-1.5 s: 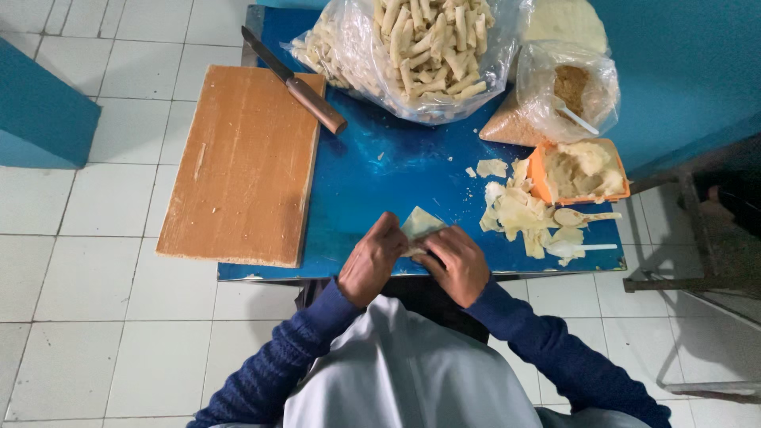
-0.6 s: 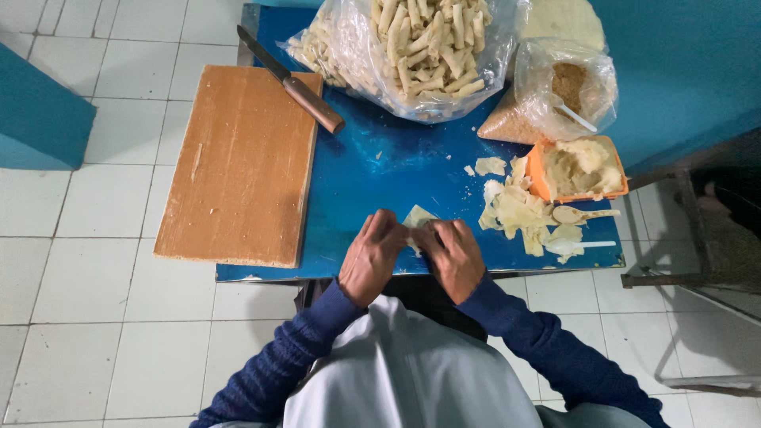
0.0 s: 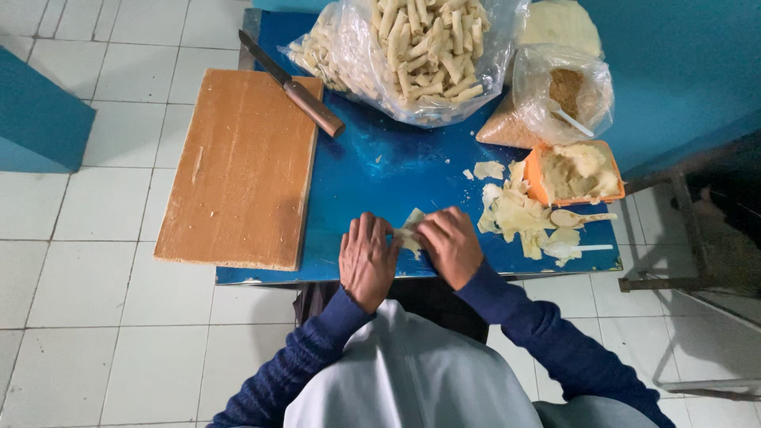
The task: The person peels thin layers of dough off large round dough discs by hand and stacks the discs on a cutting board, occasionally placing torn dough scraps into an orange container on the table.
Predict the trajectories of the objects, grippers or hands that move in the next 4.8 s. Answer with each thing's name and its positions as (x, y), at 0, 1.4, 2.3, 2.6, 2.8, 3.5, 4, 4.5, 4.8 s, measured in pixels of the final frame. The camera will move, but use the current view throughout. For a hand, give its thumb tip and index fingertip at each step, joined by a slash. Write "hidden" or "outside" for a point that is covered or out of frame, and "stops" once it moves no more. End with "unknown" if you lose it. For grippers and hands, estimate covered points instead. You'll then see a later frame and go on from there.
small dough wrapper piece: (411, 232) (418, 217) stops
white plastic spoon: (570, 120) (568, 127) (469, 206) (448, 217) (448, 220) (573, 120) (563, 104) stops
left hand: (399, 240)/(389, 233) (396, 223)/(393, 200) (401, 225)/(394, 199) (403, 222)/(398, 201) (404, 222)/(399, 202) (409, 226)/(408, 205) (411, 242)/(409, 214) stops
right hand: (417, 234)/(417, 227) (572, 118)/(578, 119) (503, 214)/(495, 210) (476, 226)/(474, 220) (477, 229)/(471, 220) (604, 148)/(602, 149) (450, 225)/(451, 217) (446, 223)/(443, 213) (445, 224)/(439, 209)

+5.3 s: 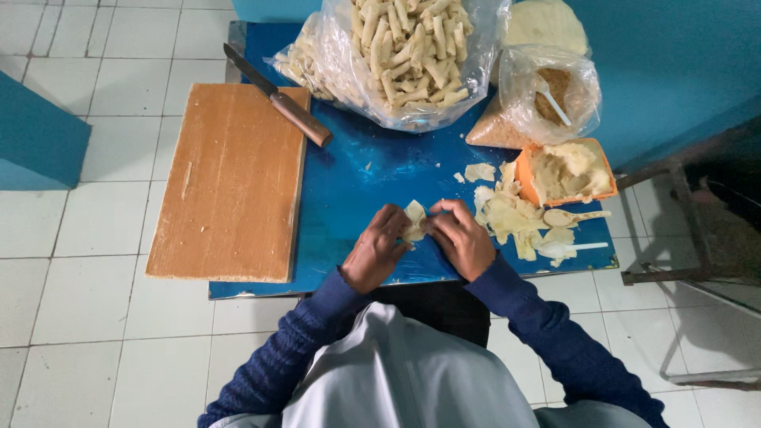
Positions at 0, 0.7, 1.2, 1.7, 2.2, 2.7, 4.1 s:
small dough wrapper piece: (414, 221) (415, 216) (414, 217) (414, 216) (415, 213) (414, 211) (407, 181)
left hand: (410, 247)/(409, 221) (407, 216)/(406, 214) (410, 235)/(410, 220) (408, 224)/(404, 219) (410, 222)/(417, 209) (409, 220)/(407, 205) (391, 213)/(387, 173)
right hand: (429, 229)/(428, 222) (424, 216)/(427, 207) (422, 227)/(421, 219) (418, 226)/(424, 219) (419, 223)/(424, 212) (422, 215)/(429, 206) (414, 180)/(413, 174)

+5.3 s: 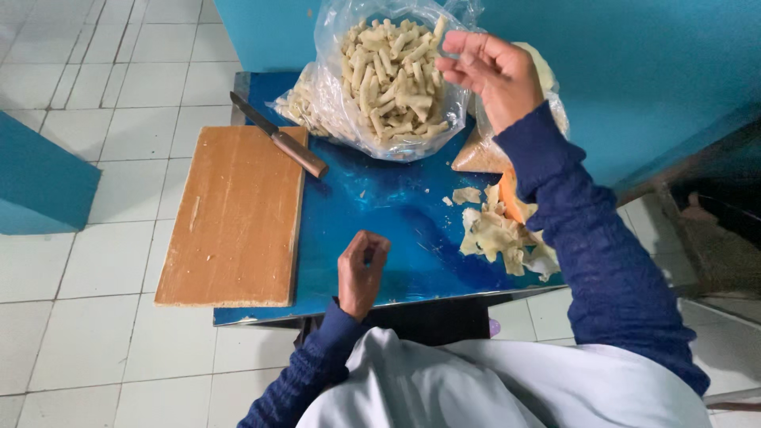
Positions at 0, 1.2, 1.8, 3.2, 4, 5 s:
plastic bag of dough discs: (535, 69) (511, 70) (555, 56) (406, 224) (400, 228) (399, 249)
stack of round dough sheets: hidden hidden hidden hidden (406, 221) (420, 204)
left hand: (386, 241)/(383, 245) (405, 265)/(391, 267) (411, 271)/(405, 255) (372, 231)/(365, 193) (344, 193)/(351, 186) (352, 184)/(381, 173)
right hand: (463, 50)/(448, 45) (497, 71)/(516, 78) (575, 34)/(563, 36) (433, 238)/(432, 229) (412, 256)/(405, 222) (434, 234)/(436, 196)

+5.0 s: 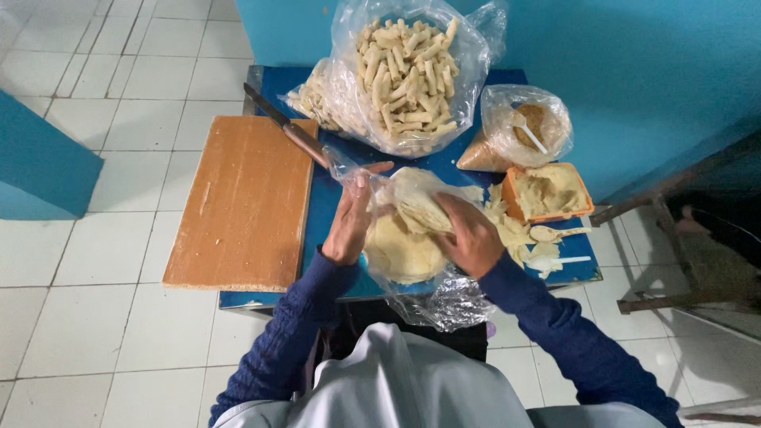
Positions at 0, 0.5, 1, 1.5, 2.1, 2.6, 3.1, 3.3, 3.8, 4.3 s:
plastic bag of dough discs: (402, 244) (411, 237) (408, 232) (400, 226) (416, 233) (399, 237) (417, 216) (418, 216) (424, 224) (430, 232)
stack of round dough sheets: (423, 202) (557, 198) (525, 206) (468, 271) (526, 281) (467, 270) (508, 245) (501, 252) (408, 218) (352, 234)
left hand: (358, 179)/(386, 170) (405, 258)/(426, 231) (402, 345)/(432, 291) (390, 294)/(428, 282) (403, 218)/(392, 200) (421, 225)/(411, 193) (428, 245)/(445, 228) (429, 277)/(451, 253) (396, 231)/(395, 200) (337, 246)/(332, 216)
right hand: (436, 232)/(440, 194) (600, 214)/(606, 172) (570, 202)/(548, 180) (479, 226)/(450, 226) (542, 239)/(494, 233) (484, 236)/(457, 235) (520, 211)/(492, 205) (536, 218)/(510, 215) (453, 201)/(442, 175) (423, 228)/(430, 192)

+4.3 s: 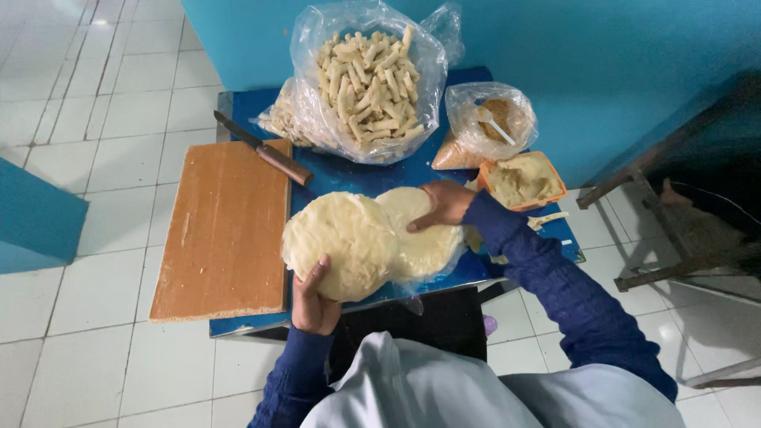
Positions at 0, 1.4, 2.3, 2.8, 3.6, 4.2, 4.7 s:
plastic bag of dough discs: (419, 234) (473, 80) stops
stack of round dough sheets: (340, 246) (364, 253) (332, 265) (327, 262) (358, 235) (403, 225) (437, 207)
wooden cutting board: (225, 228) (225, 228) (225, 228) (225, 228) (225, 228) (225, 228) (260, 228)
left hand: (325, 260)/(319, 231) (322, 259)/(342, 239) (285, 283)/(309, 257) (282, 285)/(301, 255) (325, 258)/(355, 232) (414, 290)/(391, 232) (244, 268)/(209, 244)
right hand: (410, 232)/(413, 196) (439, 25)/(436, 19) (437, 74)/(430, 80) (434, 163)/(430, 156) (369, 276)/(368, 251) (400, 259)/(411, 218) (457, 211)/(454, 187)

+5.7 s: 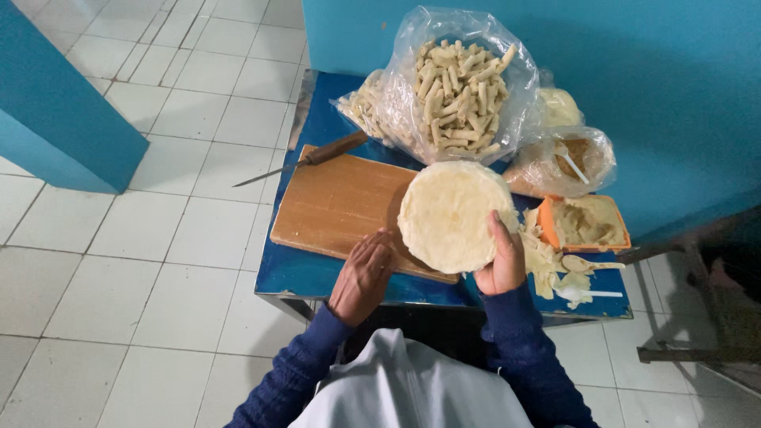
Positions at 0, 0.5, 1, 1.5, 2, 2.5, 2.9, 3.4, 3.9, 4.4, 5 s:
stack of round dough sheets: (457, 216) (410, 228) (422, 236) (429, 215) (423, 228) (428, 228) (432, 227) (435, 237) (439, 233) (422, 221) (399, 216)
left hand: (395, 270)/(395, 245) (363, 232)/(383, 214) (402, 219)/(420, 212) (406, 245)/(403, 215) (405, 237)/(389, 211) (411, 245)/(402, 213) (421, 258)/(415, 230) (409, 236)/(400, 228) (410, 236)/(404, 226) (410, 231)/(391, 211) (388, 224)/(378, 207)
right hand: (496, 216)/(484, 198) (461, 214)/(446, 195) (414, 204)/(413, 185) (429, 236)/(436, 230) (445, 236)/(439, 235) (447, 233)/(440, 224) (424, 244)/(439, 235) (422, 250)/(426, 244) (428, 247)/(434, 242) (465, 222)/(457, 222) (433, 186)/(433, 188)

